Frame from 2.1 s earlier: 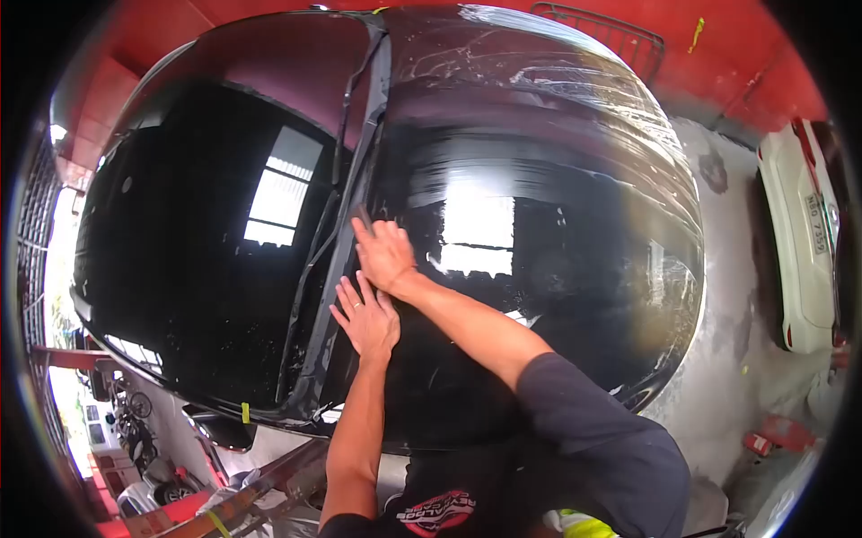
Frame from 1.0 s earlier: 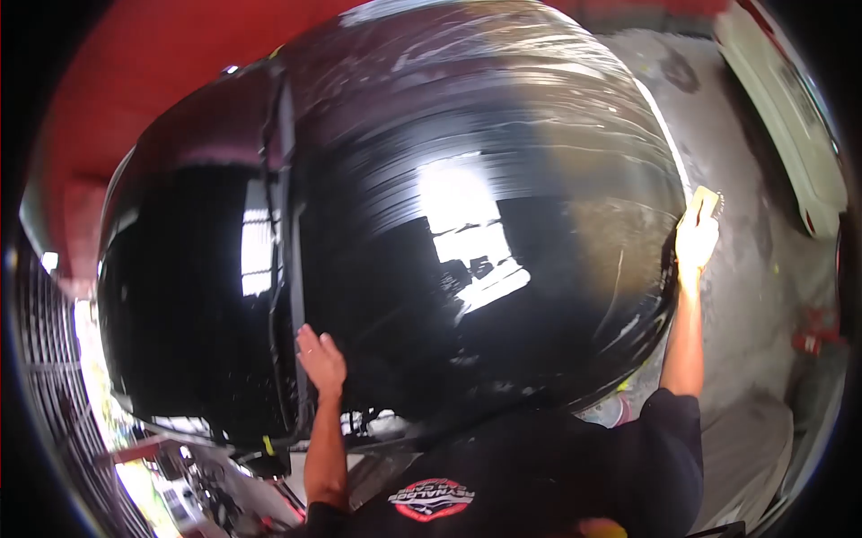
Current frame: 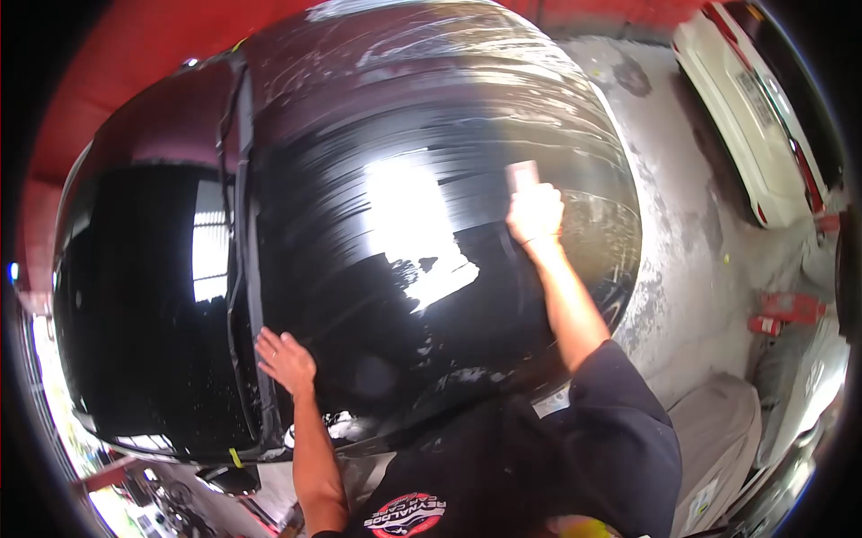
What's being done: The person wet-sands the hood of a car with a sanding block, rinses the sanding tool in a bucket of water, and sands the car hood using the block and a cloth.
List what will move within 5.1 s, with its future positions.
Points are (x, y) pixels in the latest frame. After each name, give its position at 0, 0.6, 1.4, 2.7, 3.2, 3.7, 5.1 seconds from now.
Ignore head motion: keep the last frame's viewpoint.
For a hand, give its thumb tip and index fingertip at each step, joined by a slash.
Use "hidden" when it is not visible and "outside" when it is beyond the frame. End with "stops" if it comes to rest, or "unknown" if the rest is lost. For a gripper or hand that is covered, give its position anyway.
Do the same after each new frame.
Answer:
dark brown rectangular sanding block: (524, 183) (651, 213) (279, 341) (676, 281) (439, 349) (288, 391) (679, 264)
left hand: (285, 336)/(263, 331) (321, 388)/(295, 381) (324, 393)/(291, 388) (324, 381)/(292, 380) (311, 418)/(284, 415) (314, 439)/(292, 437) (489, 354)/(459, 330)
right hand: (522, 198)/(529, 178) (633, 217)/(639, 211) (291, 358)/(276, 334) (665, 294)/(675, 275) (442, 366)/(435, 339) (307, 409)/(285, 389) (670, 268)/(684, 257)

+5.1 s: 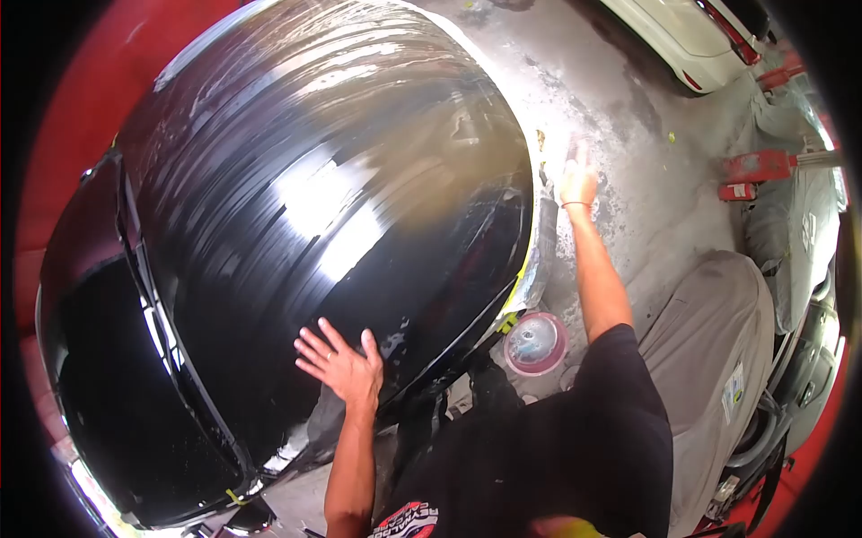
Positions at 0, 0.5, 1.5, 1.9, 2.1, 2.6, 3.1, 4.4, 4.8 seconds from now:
dark brown rectangular sanding block: (579, 152) (334, 342) (294, 342) (410, 218) (501, 177) (583, 224) (334, 403) (534, 180) (479, 289)
left hand: (363, 333)/(318, 321) (311, 418)/(292, 403) (302, 452)/(279, 444) (368, 321)/(334, 304) (370, 316)/(333, 298) (371, 315)/(334, 296) (254, 431)/(242, 413) (369, 286)/(328, 256) (368, 284)/(329, 255)
right hand: (568, 160)/(582, 142) (344, 357)/(327, 330) (307, 356)/(288, 331) (427, 241)/(417, 221) (509, 200)/(510, 190) (571, 235)/(586, 214) (345, 418)/(325, 397) (533, 198)/(540, 175) (478, 307)/(481, 303)

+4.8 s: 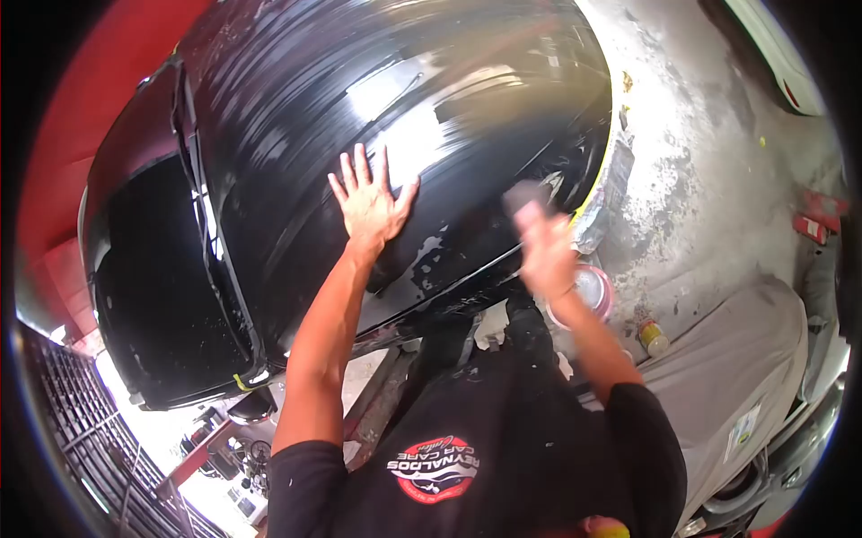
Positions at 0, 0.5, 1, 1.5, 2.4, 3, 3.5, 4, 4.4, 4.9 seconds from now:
dark brown rectangular sanding block: (528, 206) (484, 235) (619, 96) (518, 232) (626, 100) (612, 69) (605, 133) (466, 63) (640, 52) (539, 73)
right hand: (522, 224)/(527, 222) (496, 256)/(476, 235) (617, 113)/(618, 95) (540, 250)/(511, 236) (627, 119)/(623, 94) (616, 84)/(606, 63) (606, 155)/(626, 121) (466, 79)/(465, 62) (631, 63)/(629, 67) (540, 89)/(536, 70)

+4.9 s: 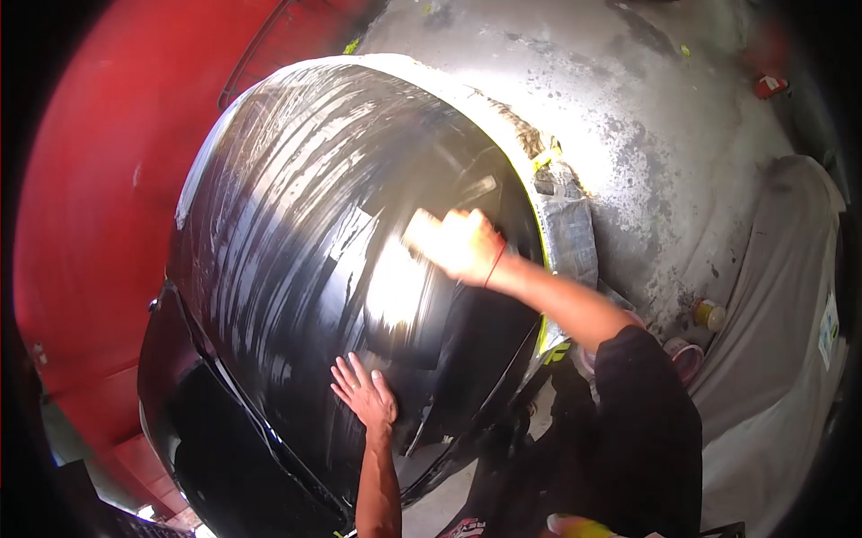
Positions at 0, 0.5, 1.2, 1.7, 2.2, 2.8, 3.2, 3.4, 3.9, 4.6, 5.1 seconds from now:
dark brown rectangular sanding block: (427, 234) (420, 314) (538, 266) (501, 402) (362, 442) stops
left hand: (374, 373)/(350, 355) (374, 374)/(351, 355) (375, 371)/(348, 353) (409, 463)/(377, 445) (374, 532)/(361, 532) (363, 516)/(351, 511) (365, 517)/(357, 510) (366, 517)/(358, 510) (365, 517)/(353, 513) stops
right hand: (436, 248)/(423, 232) (431, 327)/(412, 305) (545, 282)/(536, 258) (504, 415)/(497, 398) (365, 453)/(366, 436) stops

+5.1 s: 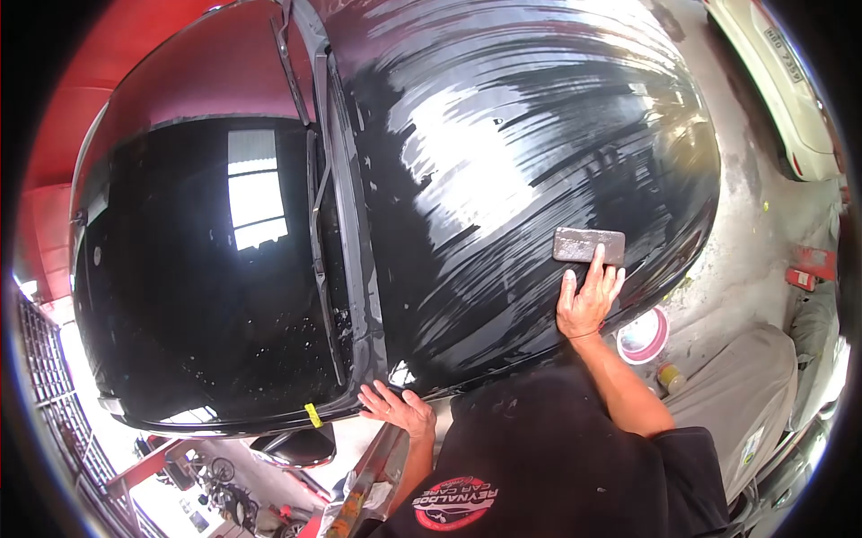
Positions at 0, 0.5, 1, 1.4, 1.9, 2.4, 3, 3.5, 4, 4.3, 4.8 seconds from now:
dark brown rectangular sanding block: (589, 246) (643, 201) stops
left hand: (406, 390)/(372, 382) (456, 328)/(419, 297) unknown
right hand: (567, 273)/(601, 244) (620, 218)/(658, 199) stops

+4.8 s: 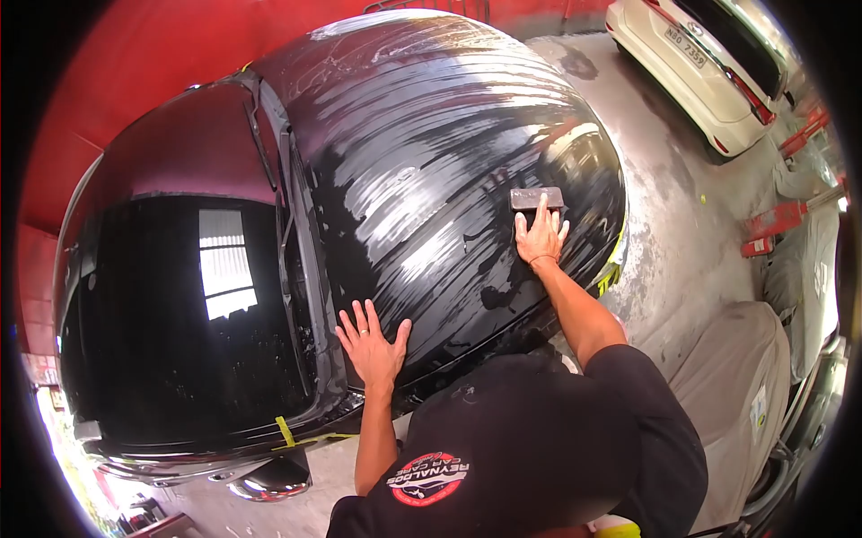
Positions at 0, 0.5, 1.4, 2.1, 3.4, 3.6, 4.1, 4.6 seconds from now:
dark brown rectangular sanding block: (536, 198) (536, 198) (636, 360) (634, 338) (639, 302) stops
gray-green sanding pad: hidden hidden hidden hidden hidden (606, 354) (622, 342) (599, 352)
left hand: (406, 323)/(366, 302) (399, 320)/(366, 300) (455, 297)/(431, 267) (499, 228)/(482, 207) unknown
right hand: (519, 217)/(547, 194) (519, 216)/(547, 195) (624, 358)/(638, 368) (610, 350)/(605, 359) (593, 352)/(604, 357) (600, 348)/(612, 352) (626, 340)/(625, 343) (601, 347)/(604, 350)

